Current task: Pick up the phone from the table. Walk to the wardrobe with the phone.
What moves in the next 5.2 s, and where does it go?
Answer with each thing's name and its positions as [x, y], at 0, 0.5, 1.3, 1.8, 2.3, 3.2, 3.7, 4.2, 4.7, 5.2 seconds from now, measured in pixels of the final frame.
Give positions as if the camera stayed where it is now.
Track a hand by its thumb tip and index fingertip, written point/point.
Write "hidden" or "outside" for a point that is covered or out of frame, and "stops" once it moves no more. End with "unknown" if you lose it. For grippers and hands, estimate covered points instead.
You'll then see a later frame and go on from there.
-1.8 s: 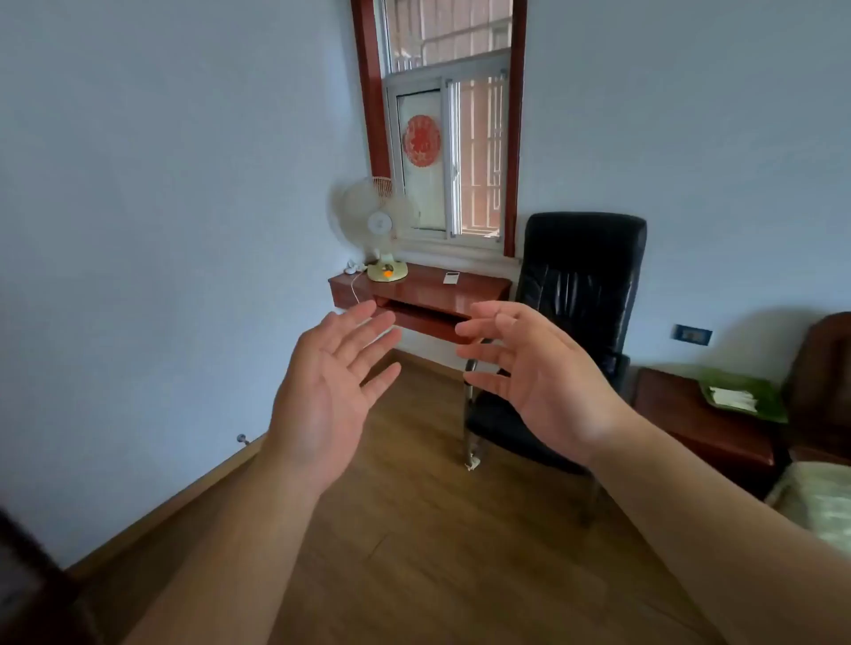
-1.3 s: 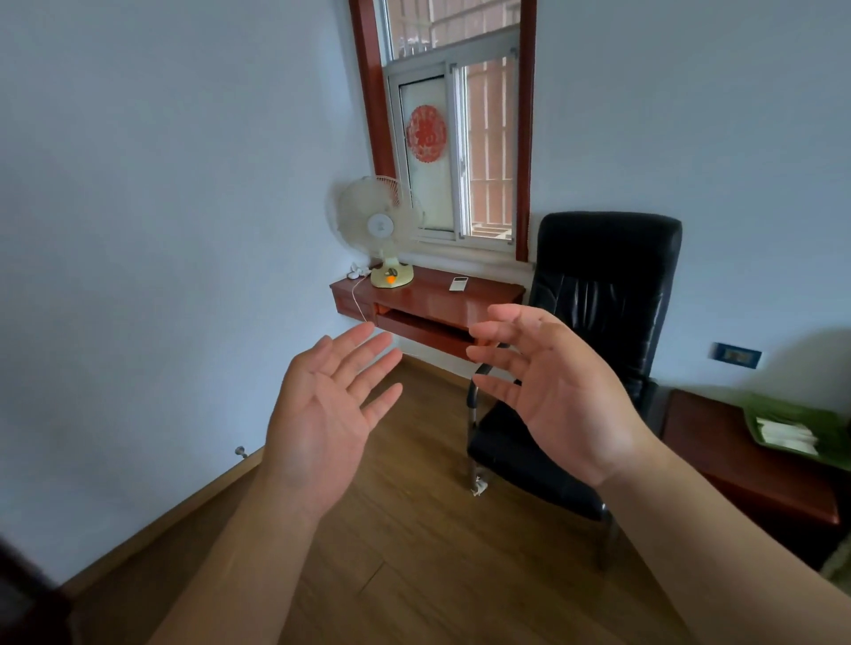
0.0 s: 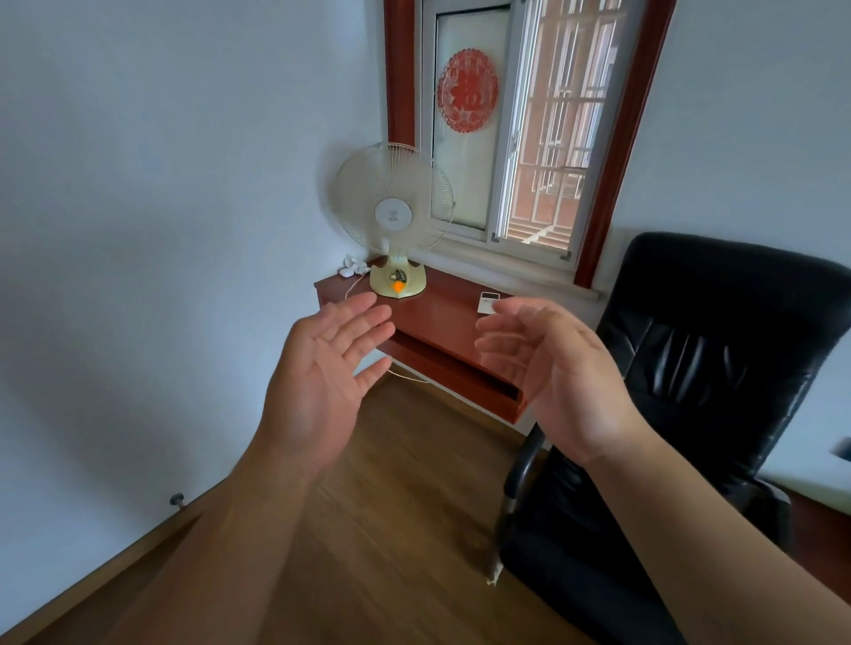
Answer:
white smartphone: [488, 303] [488, 303] [488, 303] [488, 303] [488, 303] [490, 301] [492, 307] [491, 297] [492, 271] [479, 263]
left hand: [335, 310]/[378, 295] [407, 250]/[429, 250] [439, 244]/[451, 249] [453, 262]/[461, 269] [470, 277]/[474, 285] [479, 290]/[481, 299] [486, 299]/[487, 298] [486, 290]/[488, 287] [485, 266]/[488, 261] [469, 258]/[476, 253]
right hand: [522, 309]/[492, 307] [496, 256]/[481, 260] [487, 250]/[478, 252] [475, 259]/[470, 259] [491, 278]/[489, 280] [499, 291]/[497, 296] [510, 294]/[504, 301] [512, 288]/[509, 292] [518, 260]/[514, 263] [499, 263]/[498, 264]

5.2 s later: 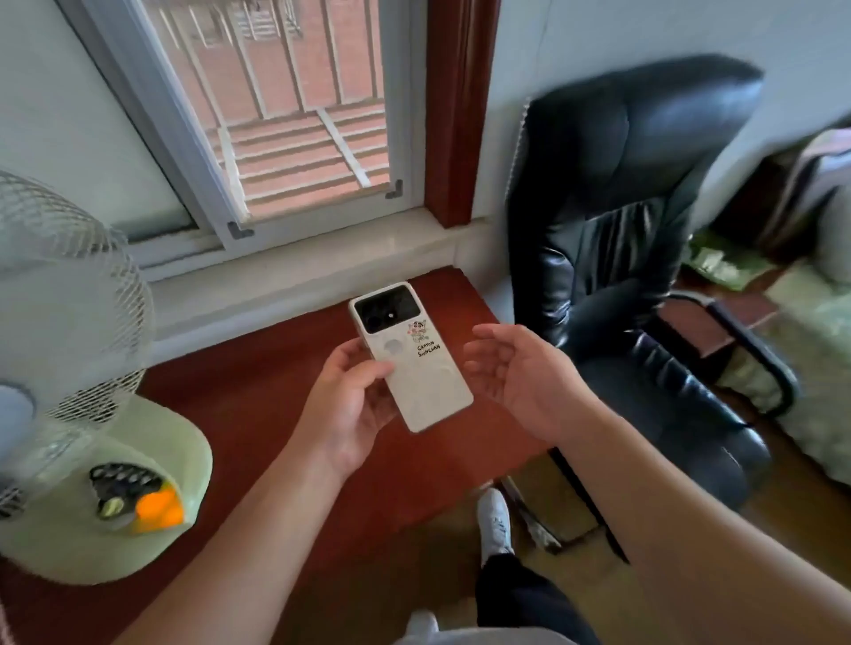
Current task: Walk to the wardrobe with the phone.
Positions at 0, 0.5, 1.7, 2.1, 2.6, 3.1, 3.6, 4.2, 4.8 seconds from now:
white smartphone: [410, 356] [695, 458] outside hidden hidden hidden hidden hidden hidden
left hand: [392, 369]/[383, 342] [669, 466]/[665, 428] outside outside unknown
right hand: [490, 334]/[471, 333] outside/[844, 495] unknown

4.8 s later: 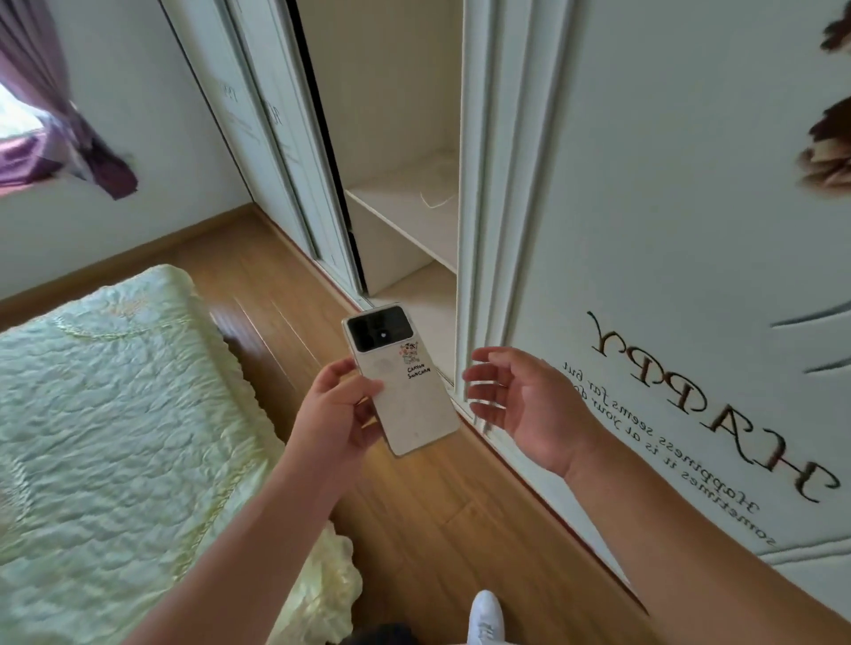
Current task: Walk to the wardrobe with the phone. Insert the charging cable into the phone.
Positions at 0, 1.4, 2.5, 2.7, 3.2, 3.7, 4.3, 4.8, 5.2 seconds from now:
white smartphone: [402, 379] [305, 174] [361, 119] [374, 122] [392, 150] [400, 161] [400, 156] [402, 124] [406, 89]
white charging cable: [432, 206] [432, 206] [432, 206] [432, 206] [432, 206] [432, 214] [431, 212] [425, 176] [411, 138]
left hand: [379, 391]/[371, 364] [292, 178]/[290, 169] [353, 121]/[355, 113] [366, 122]/[371, 117] [385, 147]/[391, 147] [394, 154]/[399, 161] [394, 150]/[398, 156] [395, 120]/[401, 123] [398, 86]/[406, 88]
right hand: [489, 361]/[469, 358] [356, 152]/[349, 150] [396, 111]/[391, 108] [404, 113]/[400, 111] [428, 139]/[426, 138] [444, 164]/[450, 166] [442, 165]/[443, 164] [427, 131]/[428, 130] [403, 105]/[403, 100]

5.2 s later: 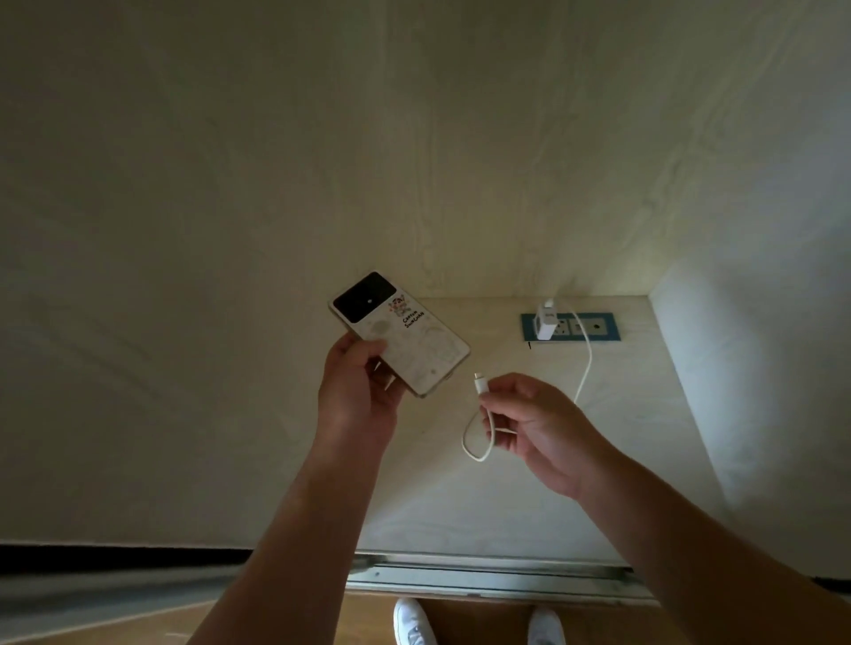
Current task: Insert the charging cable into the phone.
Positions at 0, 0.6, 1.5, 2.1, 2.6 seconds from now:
white smartphone: [399, 334] [414, 350] [437, 374] [435, 392] [496, 449]
white charging cable: [503, 431] [489, 467] [491, 487] [478, 492] [506, 526]
left hand: [387, 347]/[379, 325] [397, 369]/[389, 340] [416, 389]/[408, 364] [415, 405]/[411, 383] [487, 463]/[475, 442]
right hand: [479, 406]/[481, 400] [473, 442]/[479, 441] [481, 473]/[491, 469] [508, 451]/[499, 456] [606, 454]/[590, 460]

